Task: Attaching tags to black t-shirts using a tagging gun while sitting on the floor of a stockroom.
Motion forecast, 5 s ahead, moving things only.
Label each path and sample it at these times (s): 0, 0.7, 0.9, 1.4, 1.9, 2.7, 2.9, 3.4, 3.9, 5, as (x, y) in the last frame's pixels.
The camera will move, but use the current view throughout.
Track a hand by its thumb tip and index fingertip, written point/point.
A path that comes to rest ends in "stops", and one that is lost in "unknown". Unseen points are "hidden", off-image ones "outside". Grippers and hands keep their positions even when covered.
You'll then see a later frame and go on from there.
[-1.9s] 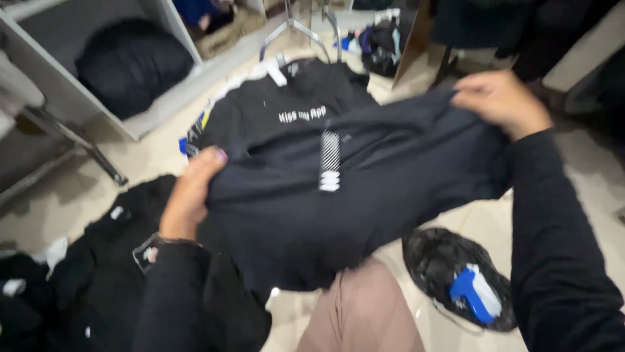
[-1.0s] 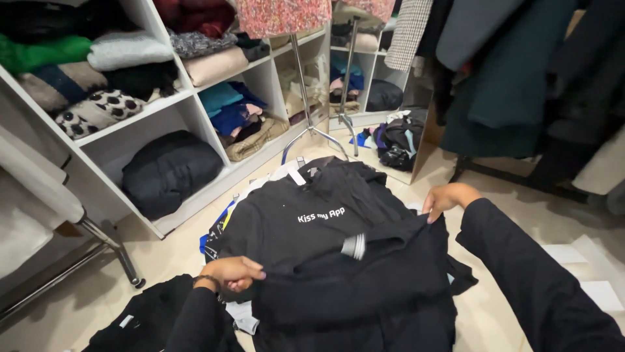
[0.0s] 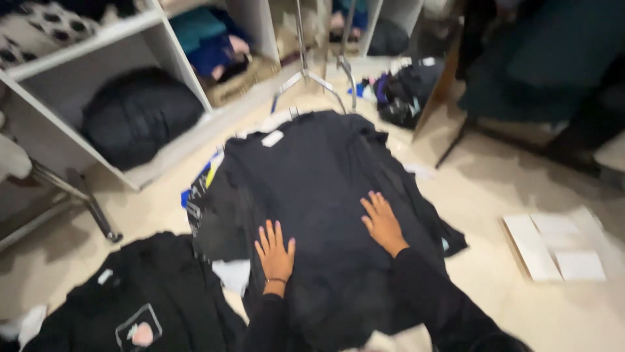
plain navy-black t-shirt: (320, 200) (330, 197) (332, 196) (336, 211) (337, 215) (326, 210) stops
black t-shirt with strawberry print: (142, 308) (142, 308) (142, 308) (142, 308) (142, 308) (142, 308) (142, 308) (142, 308) (142, 308) outside
left hand: (293, 241)/(278, 223) (282, 264)/(280, 268) (307, 287)/(302, 278) (288, 280)/(299, 272) (265, 308)/(270, 318) (306, 323)/(307, 309) outside/(317, 351) outside outside outside
right hand: (364, 217)/(362, 198) (418, 239)/(422, 242) (430, 243)/(429, 253) (437, 250)/(428, 254) (447, 255)/(450, 259) (426, 277)/(433, 261) (429, 305)/(429, 291) (364, 327)/(360, 313) outside outside

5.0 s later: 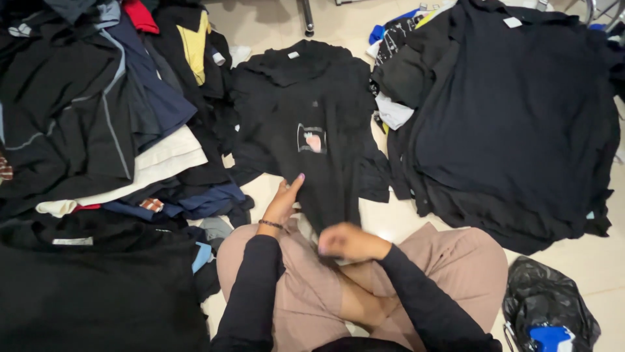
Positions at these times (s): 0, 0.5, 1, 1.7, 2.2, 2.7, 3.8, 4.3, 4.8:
black t-shirt with strawberry print: (320, 161) (328, 195) (335, 210) (341, 218) (336, 216) (339, 227) (340, 229) (344, 231) (352, 228)
left hand: (301, 172)/(285, 181) (323, 233)/(316, 233) (312, 160)/(310, 147) (320, 155)/(319, 149) (328, 150)/(328, 141) (357, 197)/(354, 188) (334, 206)/(340, 202) (347, 217)/(342, 209) (356, 232)/(356, 232)
right hand: (324, 250)/(323, 251) (339, 225)/(339, 232) (331, 152)/(326, 146) (325, 146)/(326, 144) (357, 148)/(357, 144) (387, 188)/(381, 184) (379, 209)/(378, 206) (377, 216)/(375, 195) (391, 218)/(388, 223)

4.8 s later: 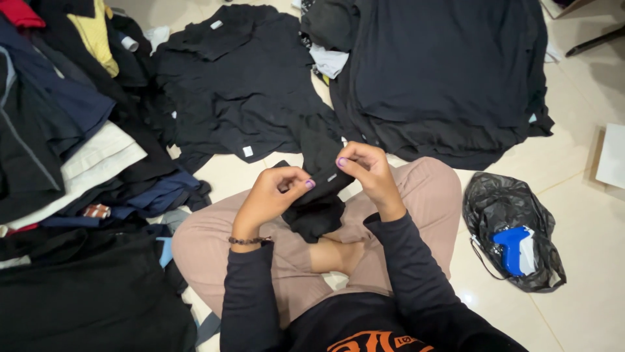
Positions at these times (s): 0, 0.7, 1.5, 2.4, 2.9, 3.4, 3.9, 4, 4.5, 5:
black t-shirt with strawberry print: (317, 186) (398, 179) (449, 189) (453, 186) (462, 187) (453, 185) stops
blue tagging gun: (513, 247) (513, 247) (526, 256) (561, 277) (545, 263) (596, 271) (562, 259) (554, 260) (536, 251) (528, 248)
left hand: (310, 185)/(311, 185) (415, 144)/(414, 148) (546, 199)/(545, 204) (543, 203)/(536, 211) (551, 200)/(540, 209) (541, 201)/(534, 203) (539, 192)/(534, 192) stops
right hand: (340, 161)/(339, 167) (508, 173)/(506, 163) (597, 264)/(608, 261) (597, 269)/(603, 278) (573, 273)/(590, 275) outside (589, 267)/(612, 267) (573, 262)/(599, 264) (561, 262)/(584, 260) (557, 263)/(576, 255)

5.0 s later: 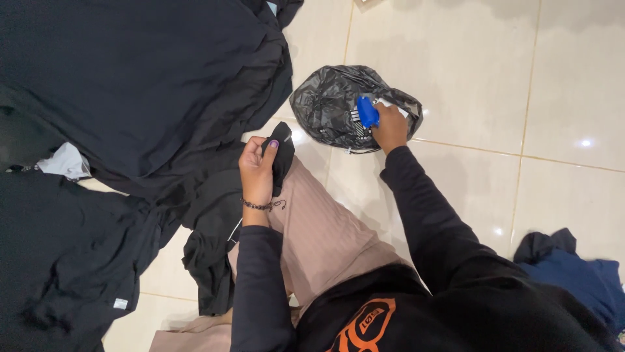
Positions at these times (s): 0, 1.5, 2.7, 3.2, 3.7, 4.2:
black t-shirt with strawberry print: (217, 220) (182, 246) outside outside outside outside
blue tagging gun: (367, 112) (224, 158) outside outside outside outside
black-and-white striped hang tag: hidden (197, 207) outside outside outside outside
left hand: (275, 140)/(273, 146) (147, 236)/(152, 221) outside outside outside outside
right hand: (375, 125)/(376, 108) (197, 199)/(203, 176) outside outside outside outside

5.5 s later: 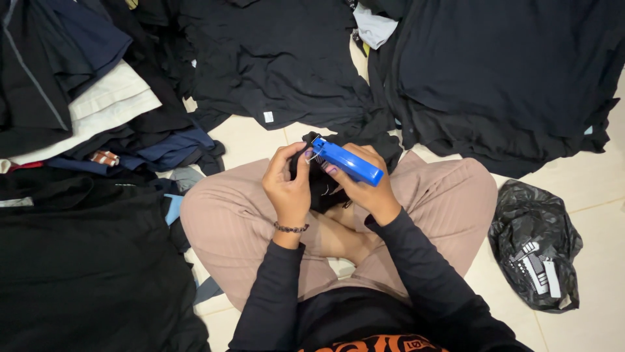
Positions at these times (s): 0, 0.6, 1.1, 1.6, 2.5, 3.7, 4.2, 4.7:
black t-shirt with strawberry print: (327, 191) (325, 186) (321, 187) (318, 187) (316, 187) (316, 179) (329, 179) (362, 169)
blue tagging gun: (349, 162) (357, 150) (347, 154) (346, 159) (339, 161) (362, 165) (384, 151) (451, 146)
black-and-white striped hang tag: (312, 156) (316, 143) (307, 149) (307, 155) (303, 148) (298, 152) (326, 167) (356, 146)
left hand: (307, 149)/(304, 145) (315, 153)/(311, 142) (301, 150)/(304, 138) (307, 156)/(305, 157) (298, 150)/(302, 147) (273, 153)/(277, 146) (296, 154)/(306, 150) (338, 128)/(343, 120)
right hand: (327, 164)/(336, 169) (328, 152)/(334, 158) (315, 159)/(328, 168) (316, 167)/(334, 179) (309, 163)/(330, 184) (336, 169)/(337, 179) (341, 163)/(349, 161) (415, 148)/(411, 145)

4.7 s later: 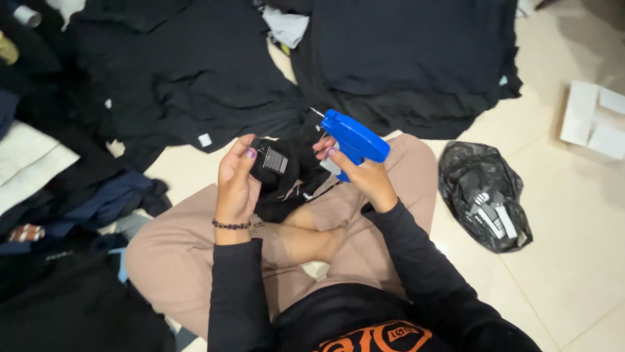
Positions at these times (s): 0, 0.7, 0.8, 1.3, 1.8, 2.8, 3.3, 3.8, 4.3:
black t-shirt with strawberry print: (288, 181) (408, 158) (431, 161) (402, 163) (422, 170) (320, 171) (282, 193) (288, 194) (312, 174)
blue tagging gun: (353, 139) (589, 152) (612, 168) (578, 204) (540, 213) (519, 204) (519, 204) (519, 204) hidden
black-and-white striped hang tag: (275, 161) (449, 134) (478, 145) hidden hidden (310, 151) (261, 188) (279, 175) (296, 163)
left hand: (250, 150)/(254, 140) (443, 112)/(447, 105) (475, 123)/(478, 117) (484, 178)/(494, 171) (494, 175)/(504, 166) (279, 136)/(289, 125) (230, 186)/(221, 211) (214, 224)/(197, 216) (184, 173)/(182, 174)
right hand: (327, 148)/(324, 145) (530, 142)/(525, 136) (553, 152)/(548, 149) (553, 214)/(575, 204) (517, 222)/(546, 217) (335, 147)/(338, 134) (290, 151)/(307, 145) (351, 130)/(350, 117) (415, 95)/(408, 80)

